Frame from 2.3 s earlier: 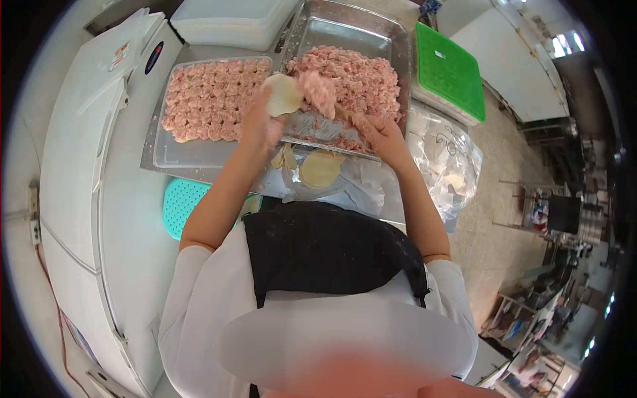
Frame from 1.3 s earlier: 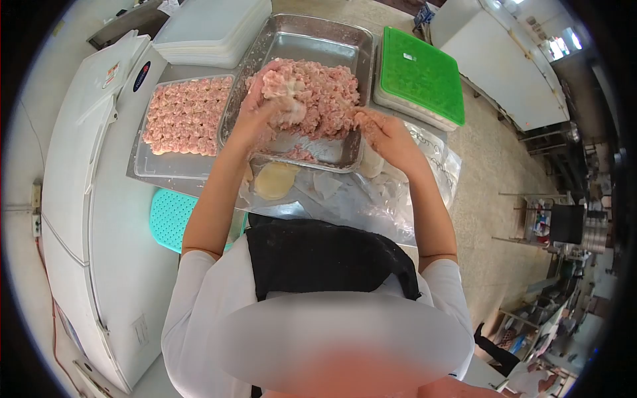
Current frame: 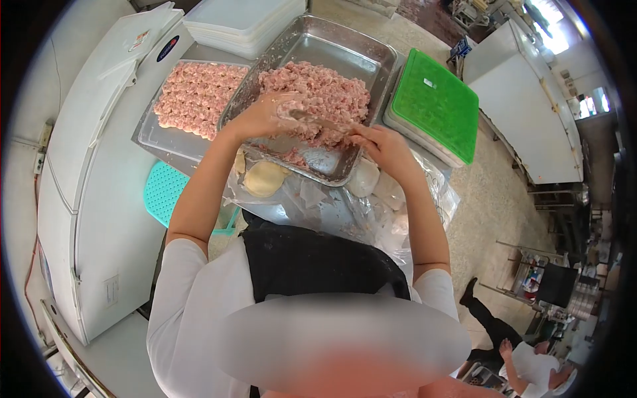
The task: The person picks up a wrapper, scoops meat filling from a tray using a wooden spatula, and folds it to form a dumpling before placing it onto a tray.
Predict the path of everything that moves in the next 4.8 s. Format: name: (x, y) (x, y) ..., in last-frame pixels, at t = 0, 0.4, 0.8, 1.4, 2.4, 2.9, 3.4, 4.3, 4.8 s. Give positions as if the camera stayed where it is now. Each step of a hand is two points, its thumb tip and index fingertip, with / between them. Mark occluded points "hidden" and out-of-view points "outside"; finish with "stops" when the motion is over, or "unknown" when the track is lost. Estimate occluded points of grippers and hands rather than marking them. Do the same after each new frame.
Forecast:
wooden spatula: (323, 122) (352, 127) (282, 129) (213, 130) (252, 144) (300, 140) (308, 169) (334, 143) (332, 144)
dumpling wrapper with meat filling: (288, 111) (281, 110) (260, 113) (155, 116) (160, 115) (160, 118) stops
left hand: (298, 126)/(302, 100) (286, 125)/(289, 97) (257, 132)/(263, 107) (146, 132)/(151, 112) (150, 124)/(149, 105) (158, 123)/(155, 99) (178, 147)/(172, 124) (161, 126)/(159, 111) (170, 127)/(167, 108)
right hand: (350, 145)/(347, 133) (373, 142)/(376, 134) (306, 153)/(312, 138) (219, 154)/(225, 143) (249, 173)/(254, 166) (312, 158)/(319, 149) (331, 177)/(336, 183) (350, 148)/(363, 154) (344, 148)/(359, 157)

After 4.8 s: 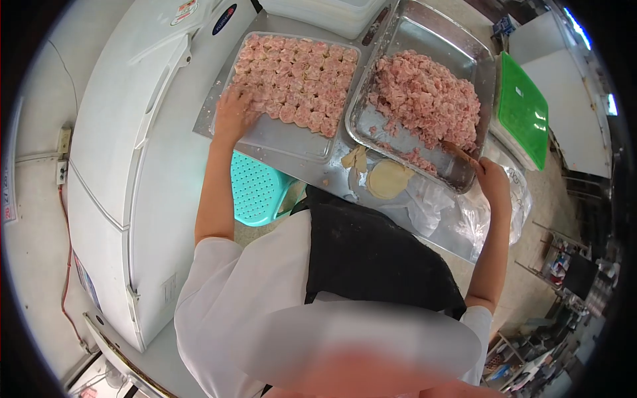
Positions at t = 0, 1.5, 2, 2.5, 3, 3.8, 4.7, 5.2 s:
wooden spatula: (460, 153) (448, 182) (455, 184) (393, 150) (443, 130) (503, 168) (492, 141) (456, 161)
dumpling wrapper with meat filling: (387, 179) (393, 183) (351, 115) (310, 105) (423, 102) (470, 124) (437, 116) (421, 130)
left hand: (256, 116)/(252, 93) (389, 184)/(396, 174) (348, 115)/(349, 103) (305, 99)/(303, 88) (391, 77)/(429, 85) (486, 144)/(486, 101) (454, 144)/(445, 95) (439, 165)/(440, 131)
right hand: (475, 162)/(482, 170) (467, 192)/(466, 194) (471, 197)/(472, 201) (407, 160)/(410, 165) (456, 157)/(448, 147) (510, 178)/(497, 174) (504, 167)/(502, 156) (488, 193)/(490, 178)

